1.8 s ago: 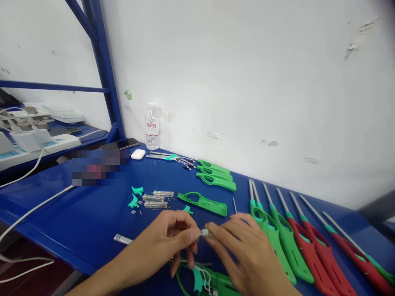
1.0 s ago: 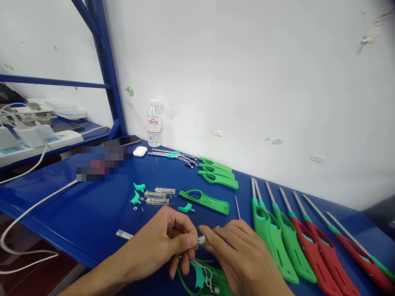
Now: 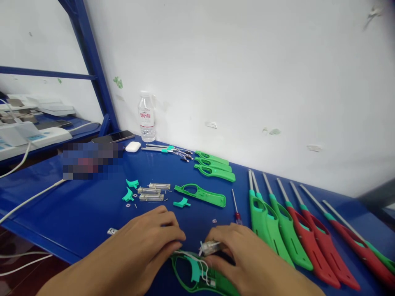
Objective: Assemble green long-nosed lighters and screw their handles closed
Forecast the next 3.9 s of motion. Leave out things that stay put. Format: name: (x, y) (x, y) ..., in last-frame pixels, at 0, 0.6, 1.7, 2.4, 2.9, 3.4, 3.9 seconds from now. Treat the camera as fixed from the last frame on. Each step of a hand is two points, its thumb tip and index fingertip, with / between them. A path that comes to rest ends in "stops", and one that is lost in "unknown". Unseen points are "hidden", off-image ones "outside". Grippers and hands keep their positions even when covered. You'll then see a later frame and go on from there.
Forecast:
clear lighter fuel tank: (211, 247) (213, 237) (214, 230) stops
left hand: (176, 243)/(186, 253) (199, 246)/(203, 252) (201, 228)/(205, 238) (197, 230)/(205, 238) (197, 225)/(206, 233) (197, 222)/(202, 231) (198, 223)/(202, 232)
right hand: (207, 258)/(211, 263) (204, 240)/(209, 251) (214, 228)/(215, 242) (212, 232)/(211, 244) stops

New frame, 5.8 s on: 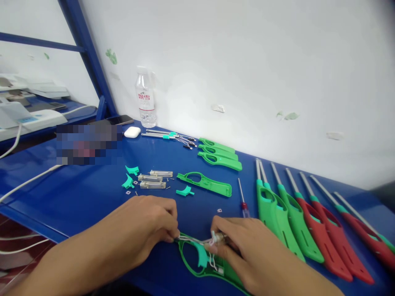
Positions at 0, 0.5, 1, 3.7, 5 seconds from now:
clear lighter fuel tank: (219, 238) (220, 239) (220, 239) (230, 248) (232, 251)
right hand: (211, 242)/(225, 253) (212, 243)/(222, 252) (211, 243)/(223, 252) (216, 258)/(223, 261) (219, 262)/(215, 259)

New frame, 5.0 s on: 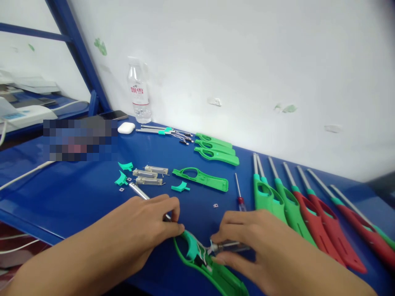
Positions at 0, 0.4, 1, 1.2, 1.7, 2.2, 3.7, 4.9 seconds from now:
clear lighter fuel tank: (227, 246) (224, 235) (220, 235) (219, 235) (219, 235) (219, 236) (218, 239) (229, 239)
right hand: (214, 257)/(210, 254) (216, 239)/(212, 240) (218, 237)/(209, 233) (217, 239)/(210, 234) (218, 239)/(220, 245) (219, 236)/(214, 235) (220, 239)/(217, 242) (234, 201)/(220, 196)

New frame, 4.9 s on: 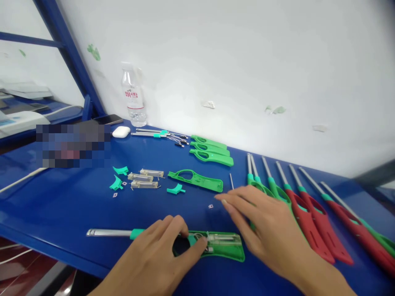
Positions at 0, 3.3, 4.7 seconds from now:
green lighter body with long metal nozzle: (184, 243) (184, 230) (181, 235)
green handle cover half: (197, 179) (212, 228) (209, 234)
right hand: (227, 202)/(214, 197) (208, 233)/(198, 219) (207, 229)/(198, 216)

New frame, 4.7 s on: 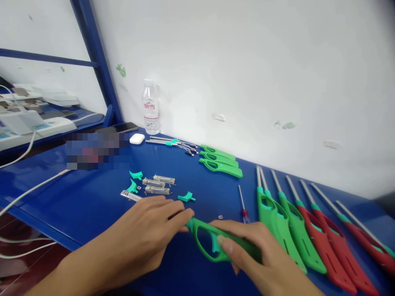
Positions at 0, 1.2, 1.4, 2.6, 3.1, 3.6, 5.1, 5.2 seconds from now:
green lighter body with long metal nozzle: (202, 238) (179, 235) (183, 235) (188, 241) stops
green handle cover half: (225, 241) (197, 242) (201, 245) (205, 246) stops
screwdriver with translucent red handle: (244, 209) (244, 209) (244, 209) (251, 194) (257, 212) (260, 223) (264, 229) (265, 230)
left hand: (176, 216)/(196, 218) (171, 247)/(190, 220) (170, 242)/(194, 216) (173, 190)/(174, 194) (192, 211)/(203, 217) (201, 227)/(220, 233) stops
right hand: (221, 238)/(210, 224) (233, 212)/(225, 213) (231, 217)/(223, 218) (249, 198)/(253, 205) (252, 205)/(258, 212) (255, 210)/(261, 227) (259, 215)/(263, 231) (260, 219)/(264, 233)

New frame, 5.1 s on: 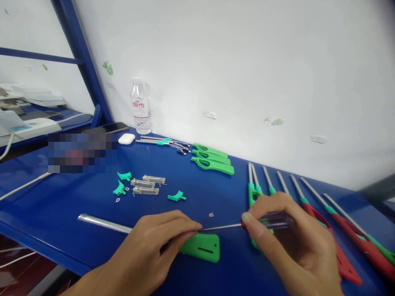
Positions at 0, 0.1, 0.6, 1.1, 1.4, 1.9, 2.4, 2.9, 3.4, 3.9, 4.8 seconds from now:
green lighter body with long metal nozzle: (167, 243) (167, 243) (167, 243) (167, 243) (167, 243) (167, 243) (167, 243) (180, 238) stops
screwdriver with translucent red handle: (246, 224) (246, 225) (250, 230) (249, 220) (254, 224) (268, 241) (249, 232) (239, 223) (233, 225) (237, 224) (236, 229)
left hand: (188, 229)/(208, 230) (189, 229)/(208, 232) (196, 230)/(204, 244) (196, 230)/(208, 241) (197, 235)/(216, 225) (211, 235)/(233, 223) (219, 234)/(232, 230) (190, 246)/(211, 235) (194, 247)/(211, 240) stops
right hand: (244, 211)/(248, 227) (244, 214)/(249, 228) (254, 220)/(252, 220) (246, 214)/(255, 202) (258, 214)/(255, 201) (251, 237)/(252, 227) (240, 236)/(229, 216) (236, 225)/(225, 207) (234, 224)/(219, 206) (227, 230)/(223, 208) (232, 230)/(225, 215)

